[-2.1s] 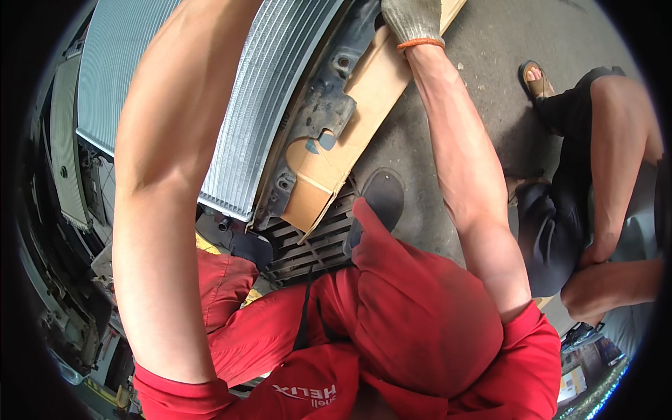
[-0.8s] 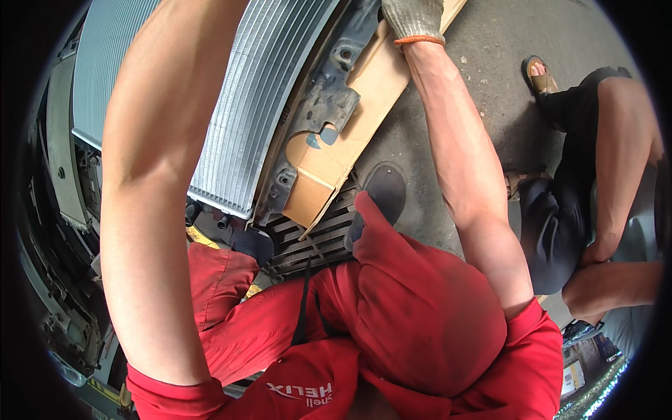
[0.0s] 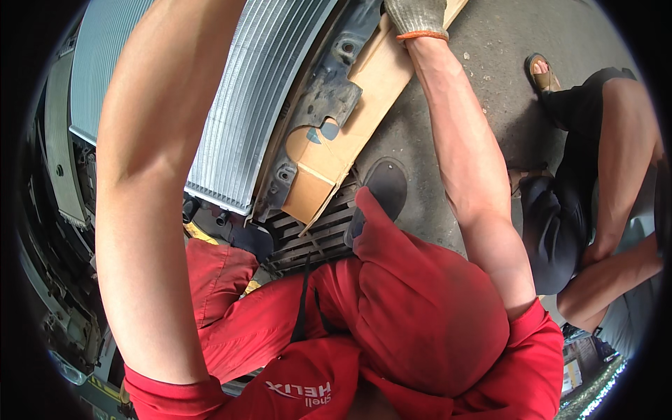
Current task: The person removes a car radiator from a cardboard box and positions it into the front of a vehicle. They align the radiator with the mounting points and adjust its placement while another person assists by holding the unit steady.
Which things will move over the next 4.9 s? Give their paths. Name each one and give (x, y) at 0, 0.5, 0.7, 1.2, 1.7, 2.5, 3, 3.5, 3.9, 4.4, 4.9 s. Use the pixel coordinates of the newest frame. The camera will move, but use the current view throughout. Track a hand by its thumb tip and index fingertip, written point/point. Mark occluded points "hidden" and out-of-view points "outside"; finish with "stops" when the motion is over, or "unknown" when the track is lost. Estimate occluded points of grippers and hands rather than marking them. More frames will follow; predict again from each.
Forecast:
new silver radiator: (194, 79) (195, 79) (197, 77) (202, 74) (204, 66) (208, 49) (205, 40) (197, 34) (181, 60) (179, 69) (186, 59)
dark metal bracket with notched plate: (330, 94) (330, 95) (330, 93) (331, 94) (331, 92) (332, 92) (333, 88) (330, 88) (318, 87) (315, 87) (335, 84)

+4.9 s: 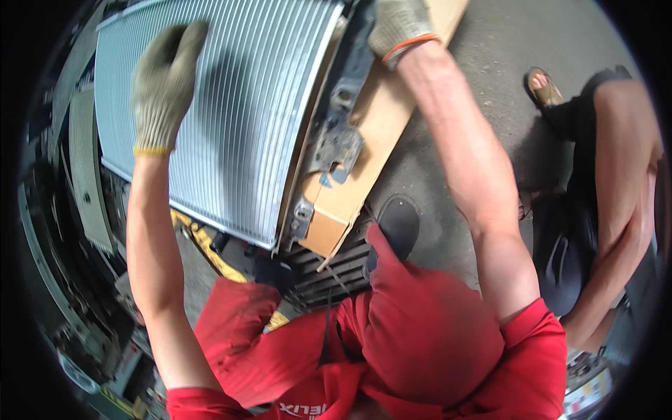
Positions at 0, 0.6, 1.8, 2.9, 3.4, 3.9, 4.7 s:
new silver radiator: (205, 115) (189, 96) (201, 122) (204, 95) stops
dark metal bracket with notched plate: (336, 136) (335, 136) (329, 142) (335, 134) (330, 140) (332, 149) (332, 149)
handful of small bolts: hidden hidden hidden hidden hidden (126, 126) (146, 295)
left hand: (212, 25)/(209, 15) (359, 13)/outside outside outside outside (116, 104)/(134, 99) (137, 286)/(141, 283)

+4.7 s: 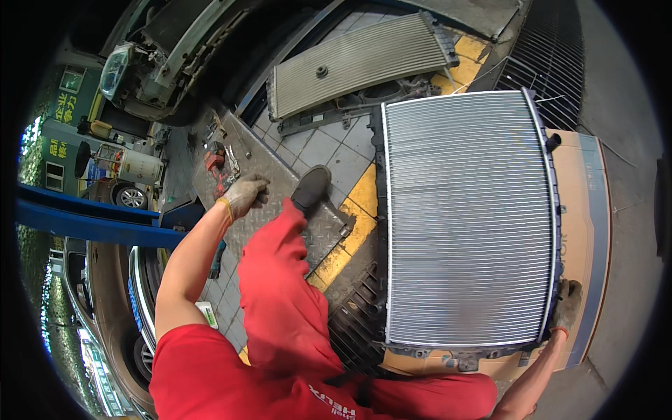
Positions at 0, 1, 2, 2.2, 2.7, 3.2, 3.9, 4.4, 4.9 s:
handful of small bolts: (259, 193) (313, 88) (349, 176) (339, 170) hidden hidden hidden hidden hidden
left hand: (264, 181)/(268, 181) (305, 72)/(324, 83) (352, 164)/(351, 187) (328, 150)/(323, 173) (295, 83)/(308, 90) (214, 140)/(218, 142) (226, 139)/(225, 141) (211, 142)/(212, 147) (240, 97)/(247, 98)

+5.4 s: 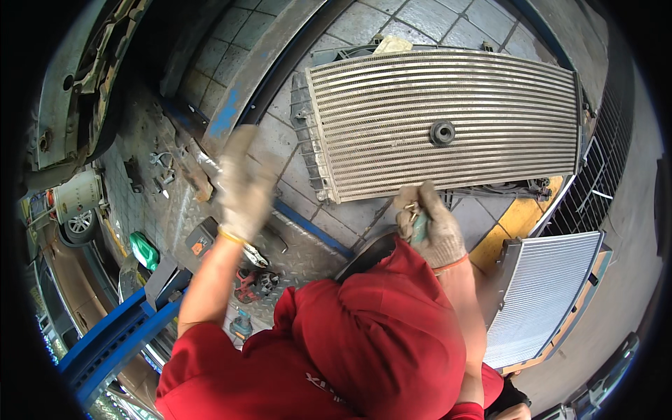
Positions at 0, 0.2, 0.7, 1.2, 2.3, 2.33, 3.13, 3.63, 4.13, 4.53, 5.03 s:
long rusty metal bracket: (189, 168) (189, 168) (187, 169) (173, 130) (603, 229) (601, 229) (554, 229) (552, 230) (552, 230) (546, 217) (548, 221)
handful of small bolts: (411, 209) (450, 200) hidden hidden hidden hidden hidden hidden hidden hidden hidden
small grey-green metal part: (420, 227) (460, 224) hidden hidden hidden hidden hidden hidden hidden hidden hidden
left hand: (271, 159)/(255, 131) (180, 148)/(162, 156) (176, 162)/(175, 163) (167, 139)/(178, 142) (600, 233)/(589, 192) (598, 236)/(588, 196) (565, 239)/(550, 218) (560, 248)/(553, 224) (559, 248)/(551, 223) (558, 224)/(551, 218) (552, 231)/(543, 221)
right hand: (433, 183)/(407, 195) (472, 186)/(448, 174) (578, 250)/(565, 239) (572, 274)/(560, 270) (563, 346)/(555, 331) (562, 348)/(554, 334) (540, 387)/(533, 379) (529, 399)/(527, 390) (530, 399)/(528, 390) (531, 398)/(530, 389) (529, 396)/(525, 386)

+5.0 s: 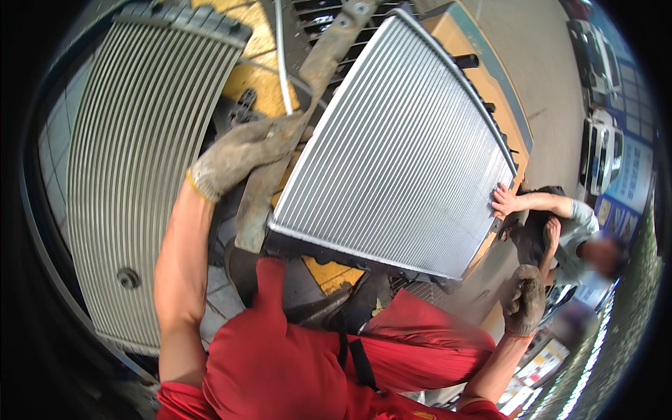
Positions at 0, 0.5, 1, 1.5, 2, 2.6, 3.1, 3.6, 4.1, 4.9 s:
long rusty metal bracket: (297, 121) (298, 104) (287, 98) (277, 77) (274, 72) (283, 100) (288, 101) (277, 101) (265, 101) (283, 104)
left hand: (292, 143)/(297, 126) (281, 146)/(288, 130) (262, 144)/(268, 131) (244, 127)/(250, 116) (239, 123)/(246, 112) (266, 131)/(268, 124) (272, 127)/(271, 120) (242, 99)/(242, 108) (217, 116)/(211, 87) (278, 127)/(272, 114)
right hand: (535, 284)/(519, 273) (519, 285)/(505, 276) (491, 298)/(482, 290) (448, 338)/(432, 326) (471, 352)/(456, 340) (468, 349)/(471, 337) (472, 345)/(473, 336) stops

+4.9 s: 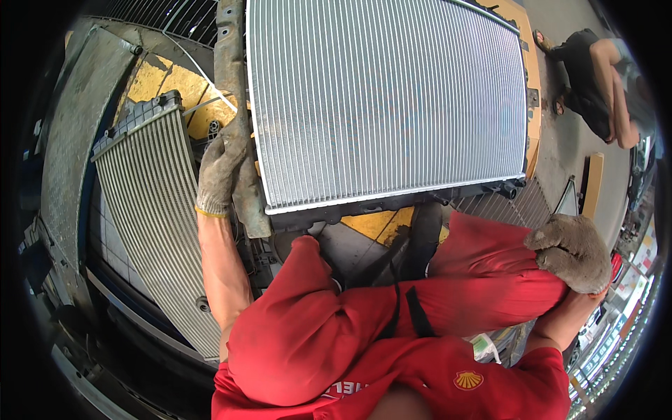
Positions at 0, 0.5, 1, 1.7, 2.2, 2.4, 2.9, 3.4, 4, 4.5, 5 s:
long rusty metal bracket: (237, 115) (226, 100) (205, 84) (199, 87) (203, 88) (205, 87) (233, 101) (229, 99) (219, 98) (209, 93) (209, 92)
left hand: (239, 136)/(241, 126) (231, 135)/(230, 125) (209, 127)/(209, 115) (207, 126)/(201, 115) (205, 124)/(204, 115) (210, 120)/(208, 111) (234, 123)/(235, 113) (207, 111)/(223, 123) (190, 114)/(200, 122) (185, 116)/(195, 118) (194, 115)/(210, 113)
right hand: (537, 264)/(535, 249) (539, 295)/(542, 290) (469, 330)/(470, 317) (477, 326)/(472, 321) (558, 144)/(550, 138) (546, 131)/(541, 127) (559, 282)/(561, 268) (554, 289)/(558, 271) (550, 287)/(554, 277) (538, 291)/(546, 276) (537, 288)/(542, 272)

